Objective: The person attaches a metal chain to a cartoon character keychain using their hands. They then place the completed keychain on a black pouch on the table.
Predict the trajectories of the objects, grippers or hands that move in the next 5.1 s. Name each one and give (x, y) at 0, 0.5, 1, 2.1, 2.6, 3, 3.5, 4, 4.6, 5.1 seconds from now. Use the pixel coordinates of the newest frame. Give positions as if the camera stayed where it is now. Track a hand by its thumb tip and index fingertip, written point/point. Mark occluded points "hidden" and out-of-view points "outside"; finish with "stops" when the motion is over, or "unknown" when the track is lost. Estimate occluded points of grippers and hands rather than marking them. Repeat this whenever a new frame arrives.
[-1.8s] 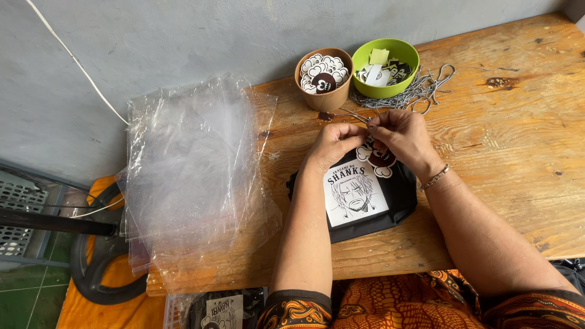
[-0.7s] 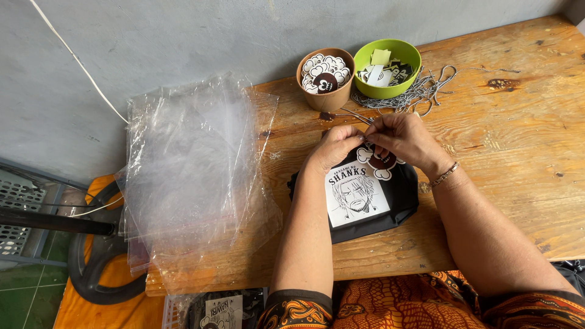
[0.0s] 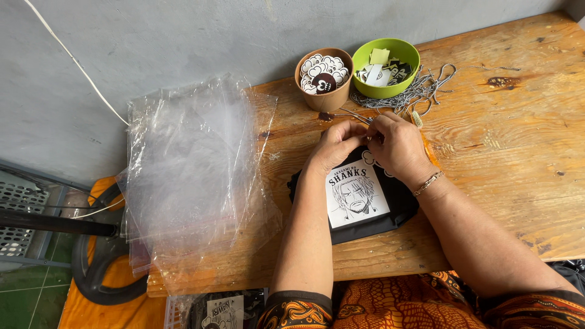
left hand: (373, 138)/(372, 130) (371, 133)/(374, 131) (368, 132)/(366, 131) (376, 140)/(371, 137) (368, 133)/(366, 131) (369, 132)/(368, 129) (364, 129)/(364, 126) (370, 131)/(368, 128) (367, 136)/(367, 134) (370, 143)/(370, 137)

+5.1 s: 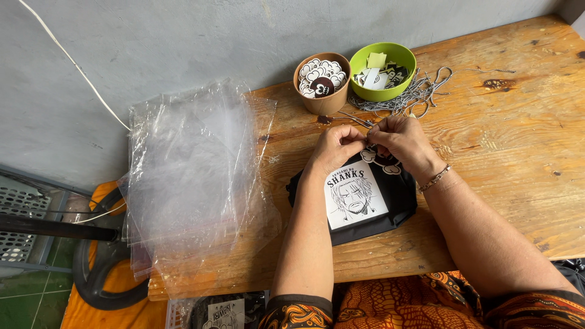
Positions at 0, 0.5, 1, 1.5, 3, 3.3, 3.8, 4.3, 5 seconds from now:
black pouch with Shanks print: (355, 196) (355, 196) (355, 196) (355, 196) (354, 184) (357, 171) (352, 169) stops
skull-and-crossbones keychain tag: (382, 157) (373, 160) (370, 163) (374, 165) (391, 154) (388, 145) (378, 140) (379, 143) (378, 132)
left hand: (369, 145)/(368, 139) (372, 147)/(370, 133) (370, 135)/(374, 132) (367, 138)/(363, 129) (411, 207)/(374, 142) (409, 196)/(373, 122) (404, 194)/(357, 120) (403, 192)/(371, 131) (398, 179)/(346, 129)
right hand: (369, 138)/(371, 138) (370, 142)/(372, 137) (368, 140)/(369, 137) (368, 145)/(369, 140) (392, 152)/(387, 139) (397, 144)/(393, 125) (386, 144)/(378, 126) (384, 153)/(373, 147) (377, 144)/(377, 139)

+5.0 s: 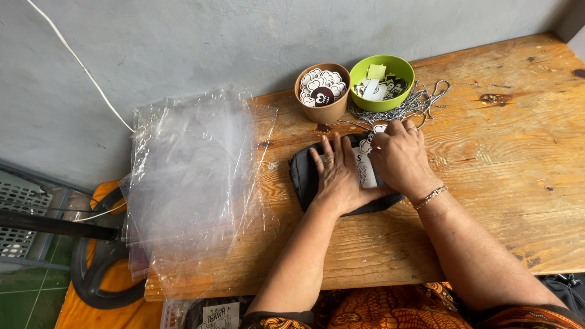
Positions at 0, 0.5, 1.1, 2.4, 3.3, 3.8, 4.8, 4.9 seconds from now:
white-lettered logo sticker: hidden hidden hidden (368, 77) (348, 155) (340, 196) (343, 197) (347, 195)
left hand: (393, 189)/(345, 138) (358, 170)/(353, 144) (364, 168)/(354, 141) (364, 169)/(355, 143) (341, 155)/(339, 155) (338, 191)/(334, 187) (336, 195)/(337, 192) (339, 191)/(338, 187)
right hand: (375, 153)/(375, 149) (362, 169)/(362, 173) (388, 78)/(376, 76) (378, 69)/(381, 74) (365, 157)/(365, 150) (361, 191)/(362, 187) stops

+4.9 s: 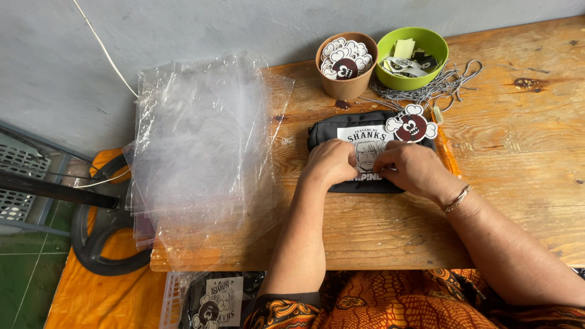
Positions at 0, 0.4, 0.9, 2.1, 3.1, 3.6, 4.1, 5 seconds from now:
skull-and-crossbones keychain tag: (412, 127) (412, 127) (412, 127) (412, 127) (402, 138) (389, 135) (390, 136) (397, 134)
white-lettered logo sticker: (367, 176) (378, 178) (374, 187) (381, 186) stops
left hand: (356, 173)/(355, 168) (373, 157)/(369, 135) (369, 166)/(353, 145) (363, 175)/(353, 143) (383, 168)/(353, 141) (383, 169)/(353, 141) (384, 169)/(353, 141) (377, 166)/(354, 141)
right hand: (380, 174)/(377, 173) (379, 176)/(379, 174) (384, 186)/(376, 181) (377, 181)/(376, 178) (404, 135)/(403, 118) (392, 142)/(409, 116) (393, 153)/(393, 120) (385, 150)/(382, 141)

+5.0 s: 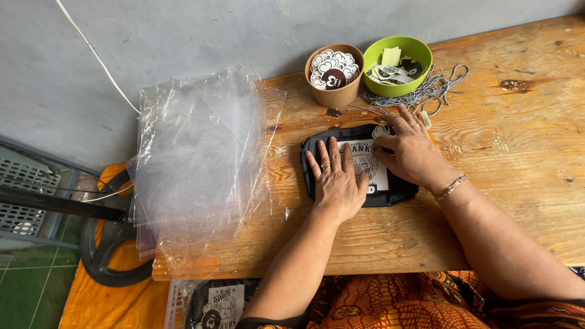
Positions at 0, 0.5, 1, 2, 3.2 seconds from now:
black pouch with Shanks print: (361, 166) (361, 166) (364, 168) (363, 180) (367, 180)
skull-and-crossbones keychain tag: (386, 138) (388, 143) (390, 144) (402, 177) (407, 182)
left hand: (368, 171)/(346, 146) (374, 173)/(346, 147) (376, 174)/(351, 147) (383, 178)/(348, 149) (389, 177)/(359, 142)
right hand: (377, 154)/(374, 146) (393, 139)/(391, 123) (385, 141)/(387, 121) (390, 130)/(394, 131) (380, 152)/(380, 141)

